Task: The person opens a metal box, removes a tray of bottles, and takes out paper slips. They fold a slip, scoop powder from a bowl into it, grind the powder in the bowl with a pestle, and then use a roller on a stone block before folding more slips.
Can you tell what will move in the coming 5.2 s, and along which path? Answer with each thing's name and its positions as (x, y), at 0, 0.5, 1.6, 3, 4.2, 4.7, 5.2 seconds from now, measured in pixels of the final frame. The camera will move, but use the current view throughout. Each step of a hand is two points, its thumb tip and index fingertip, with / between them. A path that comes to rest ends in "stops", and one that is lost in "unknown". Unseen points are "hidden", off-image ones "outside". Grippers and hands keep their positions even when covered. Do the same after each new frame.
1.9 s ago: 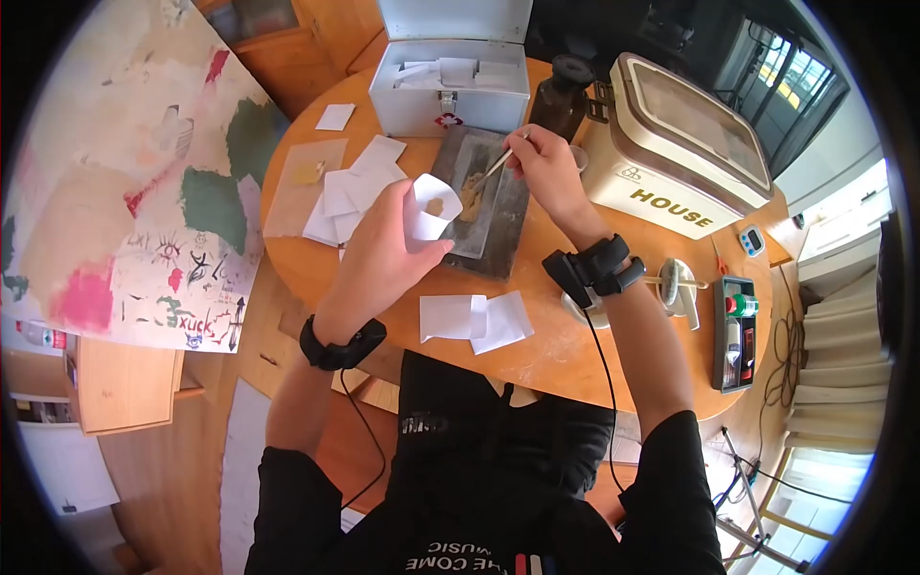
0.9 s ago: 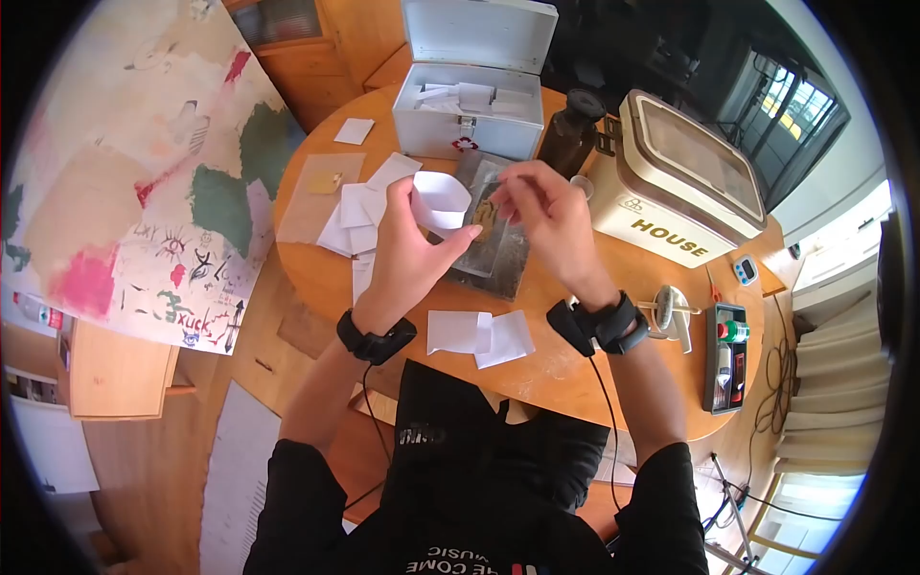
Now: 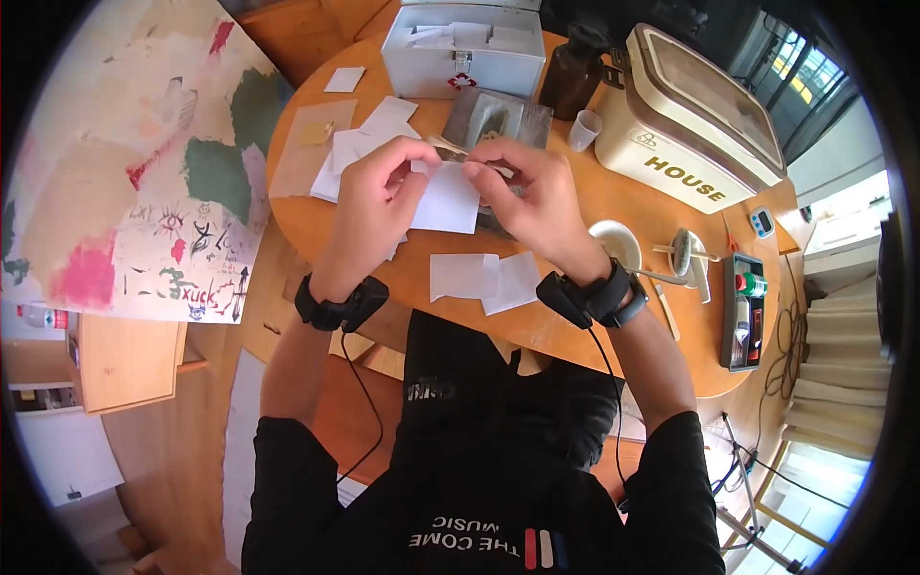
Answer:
small metal spoon: (463, 154) (452, 163) (472, 150) hidden (511, 131) (500, 160) (500, 148)
white paper packet: (446, 198) (433, 209) (448, 223) stops
white paper packet: hidden hidden hidden (456, 114) (422, 173) (421, 168) (417, 176)
left hand: (427, 172)/(432, 164) (419, 188)/(420, 169) (371, 187)/(357, 177) (444, 146)/(430, 76) (434, 192)/(405, 149) (436, 187)/(409, 145) (432, 195)/(404, 154)
right hand: (469, 172)/(470, 166) (469, 189)/(466, 179) (487, 180)/(479, 168) (477, 96)/(474, 105) (515, 122)/(509, 126) (518, 157)/(510, 153) (511, 147)/(514, 148)

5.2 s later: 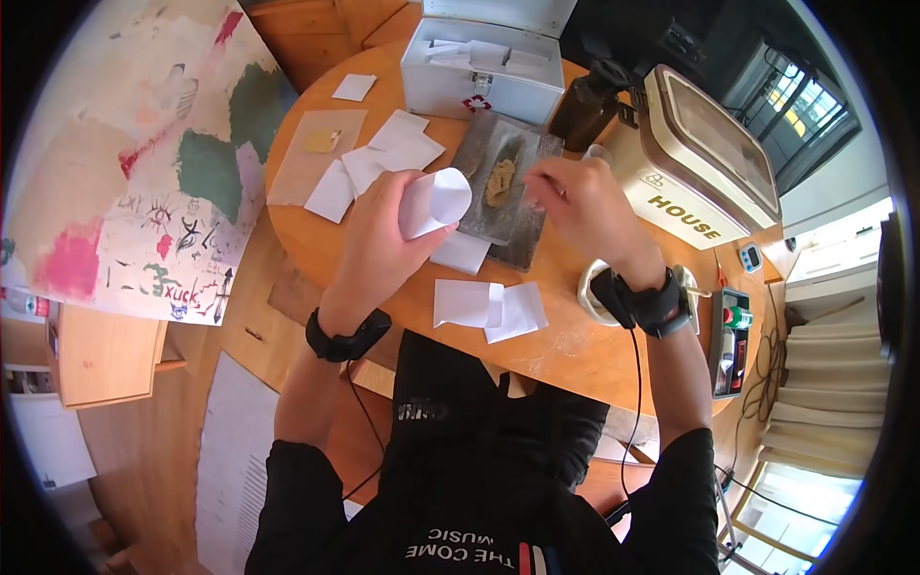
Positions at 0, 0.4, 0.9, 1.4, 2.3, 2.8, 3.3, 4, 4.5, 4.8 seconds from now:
small metal spoon: (523, 183) (506, 194) (528, 150) (522, 166) (519, 173) (518, 164) (533, 148) (520, 180) (535, 133) (525, 167)
left hand: (449, 224)/(424, 178) (448, 231)/(425, 183) (450, 239)/(431, 188) (454, 232)/(431, 181) (459, 226)/(435, 179) (460, 224)/(436, 176) (460, 228)/(436, 179) (459, 232)/(433, 182) (472, 219)/(440, 182) (464, 219)/(434, 180)
right hand: (534, 183)/(536, 183) (526, 198)/(527, 196) (535, 127)/(534, 141) (547, 137)/(540, 150) (537, 144)/(535, 157) (548, 131)/(543, 143) (544, 125)/(539, 141) (543, 147)/(539, 160) (563, 101)/(554, 119) (540, 138)/(536, 154)

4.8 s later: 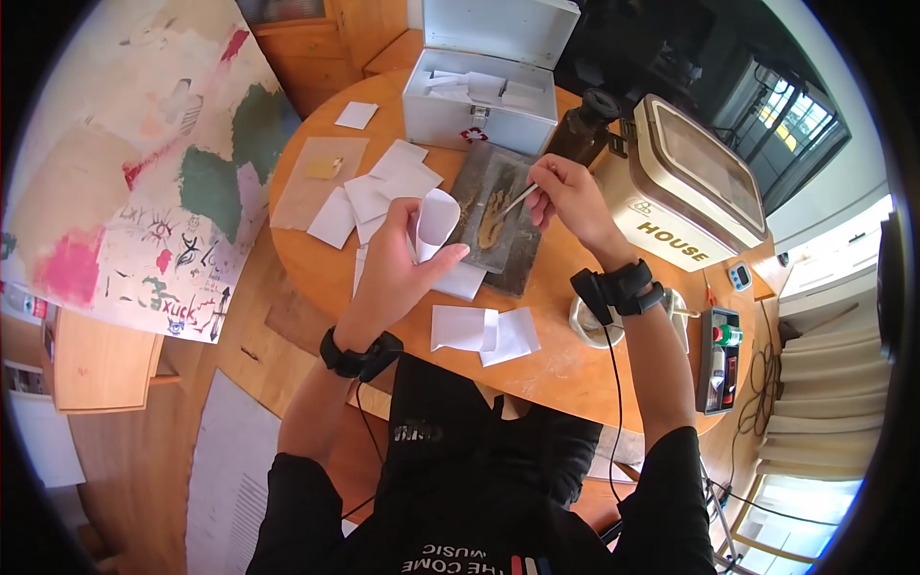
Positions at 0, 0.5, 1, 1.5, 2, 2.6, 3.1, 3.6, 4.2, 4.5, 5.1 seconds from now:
small metal spoon: (519, 198) (514, 191) (523, 183) (620, 256) (686, 319) (686, 326) (678, 325) (674, 336) stops
white paper packet: (436, 224) (449, 226) (447, 225) (443, 233) (494, 236) (618, 250) (628, 271) (626, 240) (514, 274) (502, 283) (488, 289)
left hand: (462, 249)/(434, 211) (465, 251)/(434, 211) (471, 252)/(432, 210) (467, 259)/(432, 217) (509, 268)/(488, 220) (629, 288)/(611, 232) (631, 310)/(619, 251) (635, 288)/(615, 215) (507, 248)/(502, 244) (499, 260)/(493, 257) (476, 270)/(475, 262)
right hand: (534, 170)/(529, 186) (545, 157)/(538, 170) (535, 173)/(537, 174) (551, 229)/(553, 223) (712, 336)/(706, 328) (693, 342)/(694, 342) (675, 343)/(683, 345) (635, 245)/(632, 233) (534, 268)/(525, 249) (517, 264)/(515, 257) (502, 277)/(506, 274)

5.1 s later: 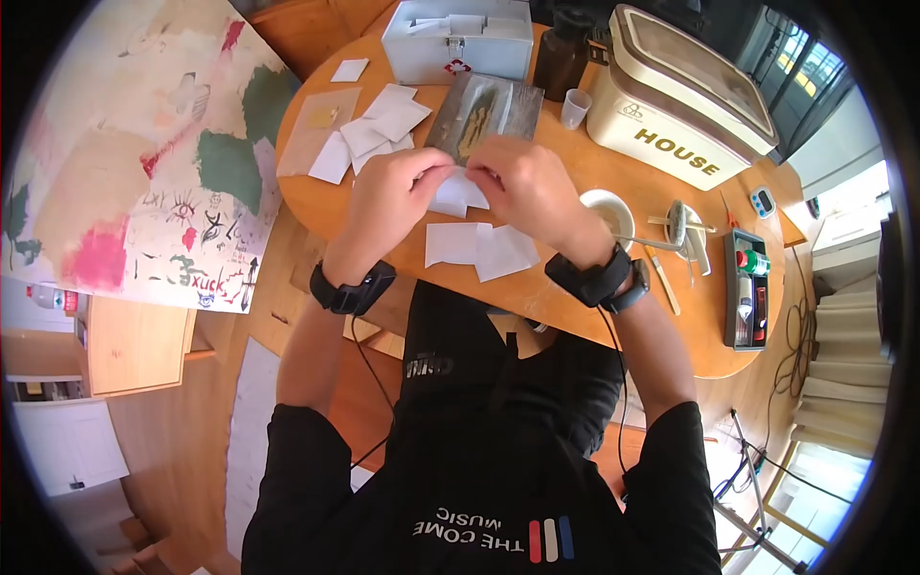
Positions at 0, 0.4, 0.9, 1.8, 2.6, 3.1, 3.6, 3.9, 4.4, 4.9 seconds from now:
white paper packet: (447, 207) (447, 207) (431, 196) (433, 157) (470, 7) hidden hidden hidden hidden hidden
white paper packet: (463, 187) (429, 182) (433, 189) (434, 155) (472, 8) hidden hidden hidden hidden hidden
left hand: (448, 170)/(448, 163) (420, 185)/(420, 159) (421, 184)/(421, 176) (442, 165)/(442, 155) (416, 10)/(408, 1) (418, 13)/(409, 3) (423, 22)/(412, 7) (421, 23)/(412, 9) (420, 26)/(414, 9) (414, 19)/(410, 16)
right hand: (474, 173)/(478, 170) (447, 190)/(448, 189) (457, 196)/(457, 191) (460, 166)/(456, 154) outside (468, 11)/(469, 12) (468, 22)/(469, 23) (469, 20)/(468, 21) (467, 20)/(468, 19) (645, 74)/(636, 74)

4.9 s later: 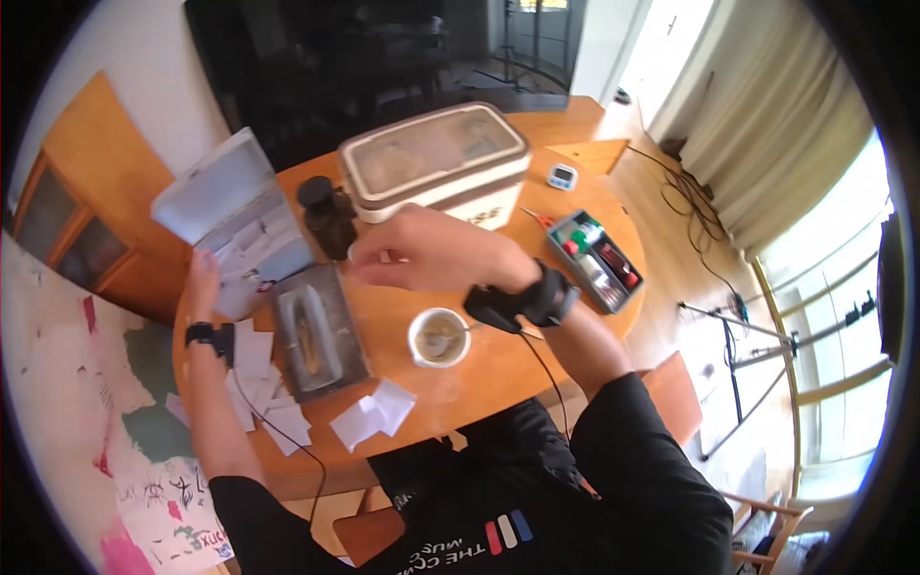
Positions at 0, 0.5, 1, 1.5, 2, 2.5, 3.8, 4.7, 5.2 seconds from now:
gray tray of medicine bottles: (595, 262) (595, 262) (602, 264) (604, 264) (589, 263) (596, 256) (220, 300) (232, 240) (233, 245)
left hand: (211, 254)/(208, 250) (433, 144)/(433, 138) (593, 232)/(582, 223) (589, 242)/(581, 236) (539, 237)/(532, 228) (519, 255)/(512, 236) (176, 344)/(179, 344) (197, 274)/(197, 281) (204, 276)/(198, 274)
right hand: (363, 279)/(361, 272) (639, 261)/(642, 251) (633, 285)/(641, 278) (630, 285)/(639, 277) (629, 283)/(634, 281) (642, 276)/(640, 269) (268, 225)/(264, 219) (271, 194)/(275, 178) (274, 198)/(278, 183)

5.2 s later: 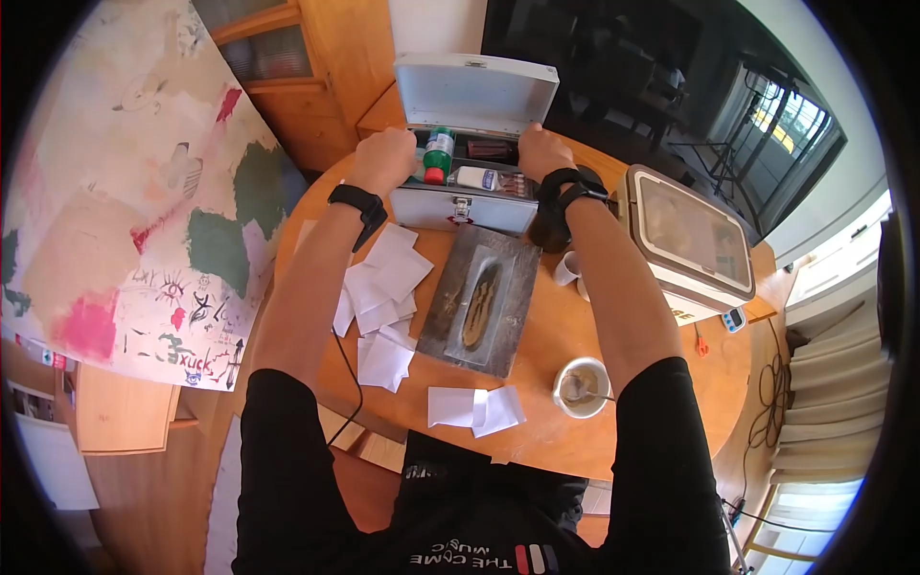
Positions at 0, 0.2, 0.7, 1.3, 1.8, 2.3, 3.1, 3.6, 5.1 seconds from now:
silver metal first-aid box with hinged lid: (467, 162) (467, 162) (467, 162) (464, 160) (462, 180) (464, 179) (469, 174) (469, 175) (480, 199)
left hand: (407, 163)/(400, 156) (406, 163)/(402, 155) (404, 162)/(394, 161) (402, 124)/(397, 119) (419, 171)/(428, 125) (441, 227)/(437, 212) (461, 195)/(455, 217) (463, 201)/(451, 228) (493, 275)/(468, 264)
right hand: (526, 149)/(535, 138) (524, 149)/(533, 138) (520, 155)/(520, 149) (531, 96)/(523, 66) (532, 169)/(522, 150) (518, 211)/(511, 191) (518, 213)/(515, 194) (517, 214)/(516, 197) (561, 320)/(566, 309)

